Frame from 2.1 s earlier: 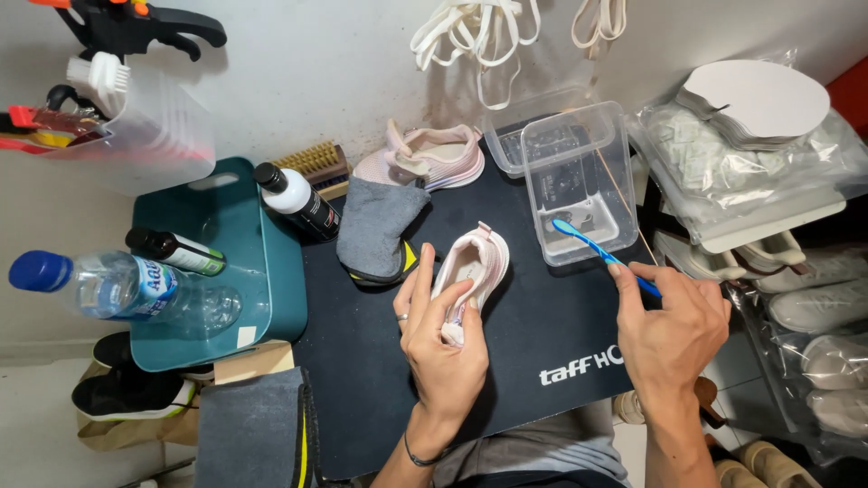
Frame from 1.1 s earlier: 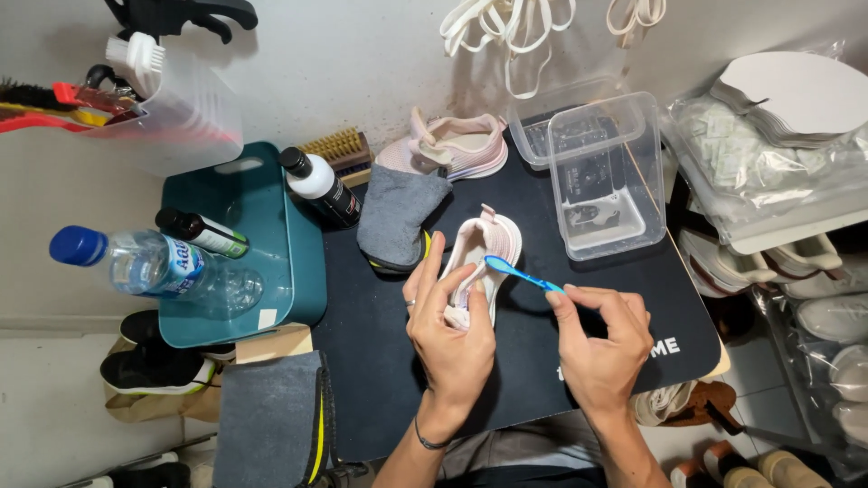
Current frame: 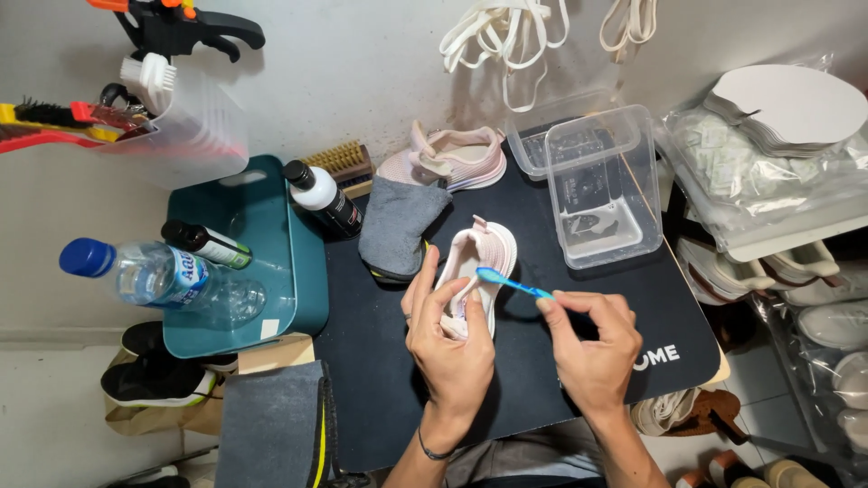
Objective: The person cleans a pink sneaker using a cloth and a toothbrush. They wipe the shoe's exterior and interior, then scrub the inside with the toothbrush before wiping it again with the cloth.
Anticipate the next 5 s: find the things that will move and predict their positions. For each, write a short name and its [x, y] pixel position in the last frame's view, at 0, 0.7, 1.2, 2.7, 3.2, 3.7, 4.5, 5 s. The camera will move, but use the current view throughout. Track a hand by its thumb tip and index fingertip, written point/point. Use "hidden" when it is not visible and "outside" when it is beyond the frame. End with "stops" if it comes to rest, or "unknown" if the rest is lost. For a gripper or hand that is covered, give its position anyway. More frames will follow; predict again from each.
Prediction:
pink sneaker: [479, 278] [476, 280] [475, 278] [475, 281] [475, 286] [453, 330] [410, 366] [410, 366]
blue toothbrush: [536, 291] [509, 318] [523, 300] [532, 293] [543, 300] [547, 291] [515, 298] [515, 298]
grey and yellow cloth: [400, 228] [400, 228] [400, 228] [400, 228] [400, 228] [400, 228] [422, 229] [525, 320]
left hand: [468, 293]/[469, 285] [469, 299]/[464, 288] [465, 296]/[463, 287] [467, 300]/[463, 295] [470, 302]/[464, 299] [476, 352]/[449, 338] [420, 257]/[403, 272] [397, 310]/[385, 320]
right hand: [544, 301]/[553, 302] [520, 324]/[527, 322] [532, 308]/[542, 309] [542, 303]/[550, 304] [555, 309]/[561, 311] [571, 315]/[562, 297] [511, 281]/[507, 246] [545, 309]/[557, 303]

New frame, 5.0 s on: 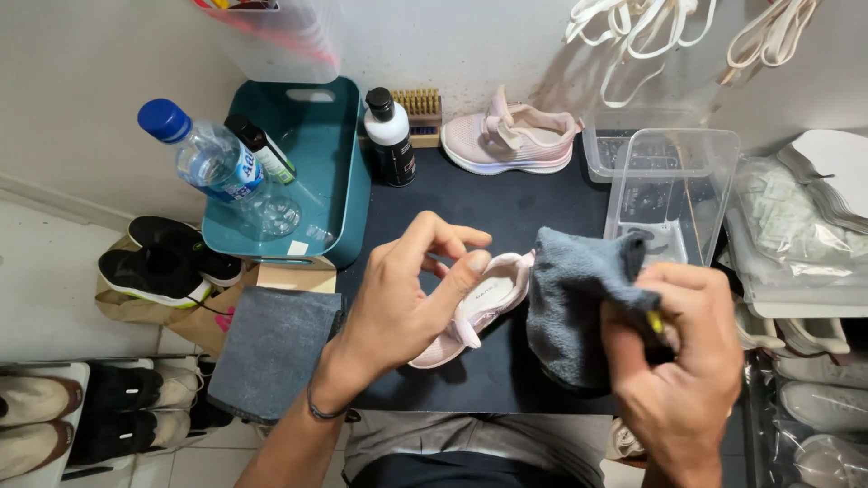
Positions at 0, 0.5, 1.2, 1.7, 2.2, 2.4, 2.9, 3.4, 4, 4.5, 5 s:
pink sneaker: [469, 312] [460, 300] [461, 289] [466, 297] [460, 299] [466, 302] [464, 303] [454, 296] [465, 300] [473, 300] [477, 300]
grey and yellow cloth: [590, 305] [497, 293] [497, 301] [500, 319] [494, 316] [509, 329] [504, 329] [494, 302] [509, 326] [544, 313] [526, 299]
left hand: [480, 258]/[458, 266] [456, 308]/[453, 262] [452, 305]/[449, 266] [460, 304]/[453, 273] [448, 307]/[447, 273] [448, 306]/[449, 275] [446, 305]/[449, 276] [447, 310]/[448, 276] [450, 305]/[453, 276] [453, 306]/[452, 275] [472, 313]/[455, 264]
right hand: [614, 300]/[631, 296] [488, 319]/[485, 286] [487, 333]/[489, 304] [499, 320]/[490, 324] [495, 322]/[491, 327] [502, 322]/[500, 317] [497, 323]/[501, 313] [497, 326]/[489, 304] [497, 317]/[508, 315] [565, 304]/[560, 294] [535, 294]/[540, 297]

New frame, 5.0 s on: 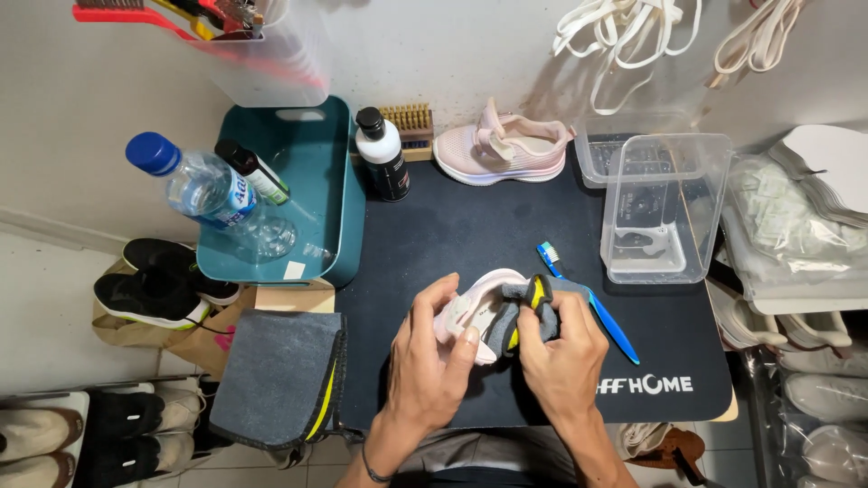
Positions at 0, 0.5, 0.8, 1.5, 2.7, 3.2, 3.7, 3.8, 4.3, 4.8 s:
pink sneaker: [475, 317] [493, 344] [492, 335] [493, 279] [457, 304] [440, 313] [450, 313] [453, 313] [439, 276] [464, 259]
grey and yellow cloth: [525, 312] [556, 283] [584, 294] [522, 305] [630, 314] [563, 257] [493, 228] [500, 230] [567, 244] [499, 311]
left hand: [471, 331]/[452, 280] [483, 267]/[506, 243] [475, 259]/[507, 240] [475, 261]/[468, 207] [426, 217]/[503, 251] [425, 228]/[484, 228] [419, 234]/[462, 213] [423, 235]/[466, 212] [394, 235]/[402, 195] [456, 280]/[424, 204]
right hand: [533, 306]/[538, 308] [569, 291]/[558, 288] [600, 278]/[589, 268] [523, 306]/[536, 327] [669, 306]/[631, 286] [577, 245]/[593, 228] [495, 247]/[497, 227] [498, 244]/[503, 227] [600, 249]/[576, 195] [490, 284]/[502, 233]

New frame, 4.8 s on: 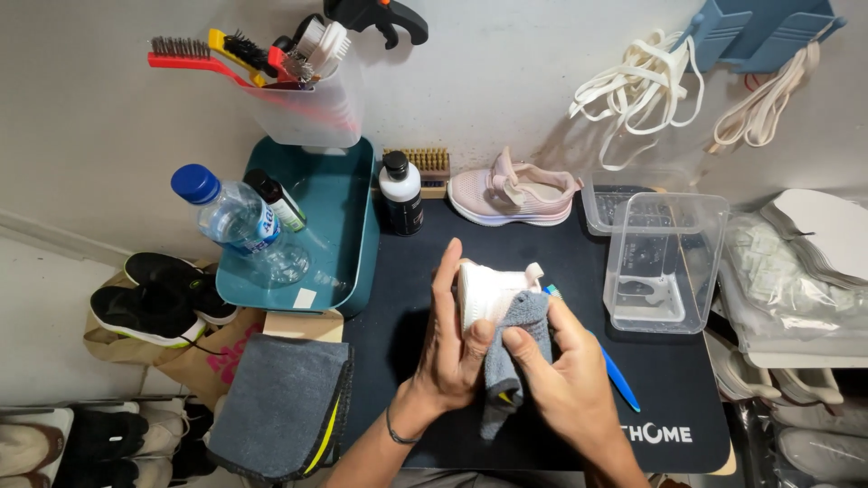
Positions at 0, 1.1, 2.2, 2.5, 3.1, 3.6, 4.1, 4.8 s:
pink sneaker: [488, 305] [508, 314] [511, 313] [507, 307] [519, 311] [539, 334] [527, 331] [525, 353]
grey and yellow cloth: [515, 355] [530, 362] [528, 344] [516, 349] [529, 361] [548, 365] [589, 344] [557, 356]
left hand: [482, 326]/[450, 249] [512, 299]/[483, 241] [507, 291]/[461, 230] [489, 274]/[472, 227] [497, 276]/[456, 222] [533, 334]/[487, 254] [501, 312]/[467, 254] [524, 362]/[516, 287]
right hand: [509, 329]/[520, 279] [539, 332]/[529, 344] [523, 330]/[517, 316] [522, 345]/[529, 364] [530, 343]/[522, 343] [585, 329]/[554, 366] [657, 305]/[586, 311] [554, 351]/[540, 358]

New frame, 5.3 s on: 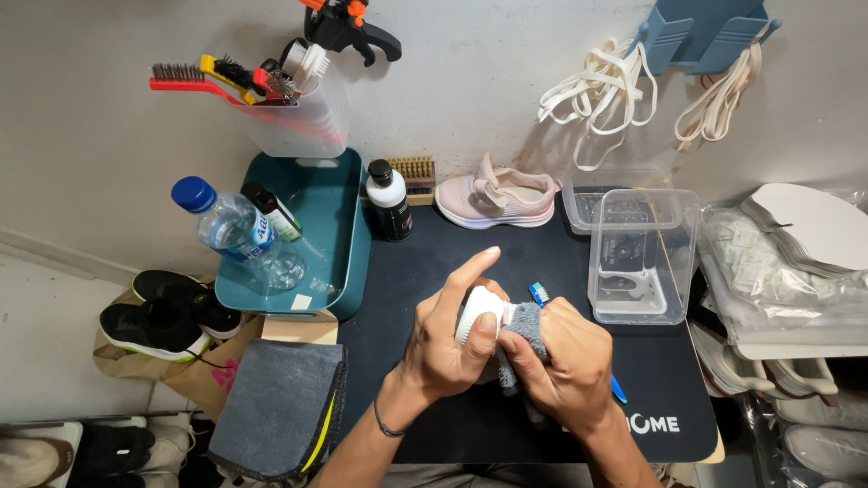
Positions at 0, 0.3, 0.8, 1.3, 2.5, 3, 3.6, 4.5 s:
pink sneaker: [486, 323] [479, 324] [428, 330] [445, 342] [457, 310] [460, 313] [466, 321] [477, 317]
grey and yellow cloth: [523, 336] [551, 350] [507, 228] [484, 225] stops
left hand: [492, 316]/[490, 253] [469, 262]/[479, 217] [416, 226]/[466, 218] [447, 246]/[476, 248] [419, 239]/[425, 218] [417, 238]/[449, 240] [437, 249]/[462, 256] [445, 266]/[468, 278]
right hand: [509, 337]/[536, 356] [565, 310]/[543, 323] [519, 215]/[529, 204] [465, 288]/[470, 246] [485, 302]/[477, 286] [503, 268]/[482, 264] [492, 291]/[483, 296] [521, 259]/[497, 282]

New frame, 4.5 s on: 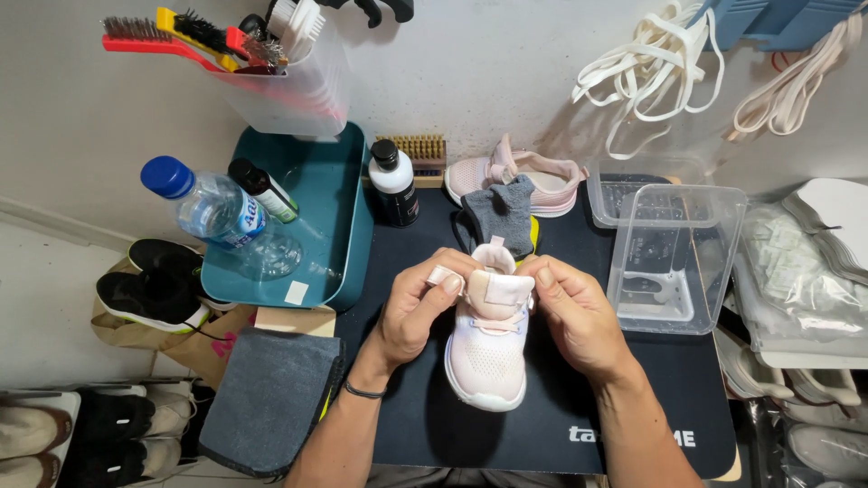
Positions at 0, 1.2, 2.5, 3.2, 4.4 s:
pink sneaker: [490, 332] [492, 337] [456, 387] [463, 397] [507, 403]
blue toothbrush: [585, 351] [585, 351] [585, 351] [585, 351] [614, 358]
left hand: [456, 275]/[481, 288] [454, 277]/[476, 274] [446, 291]/[485, 291] [497, 400]/[496, 337] [549, 388]/[521, 372]
right hand: [543, 267]/[513, 291] [533, 265]/[511, 286] [503, 342]/[512, 374] [503, 357]/[494, 372] [622, 376]/[631, 379]

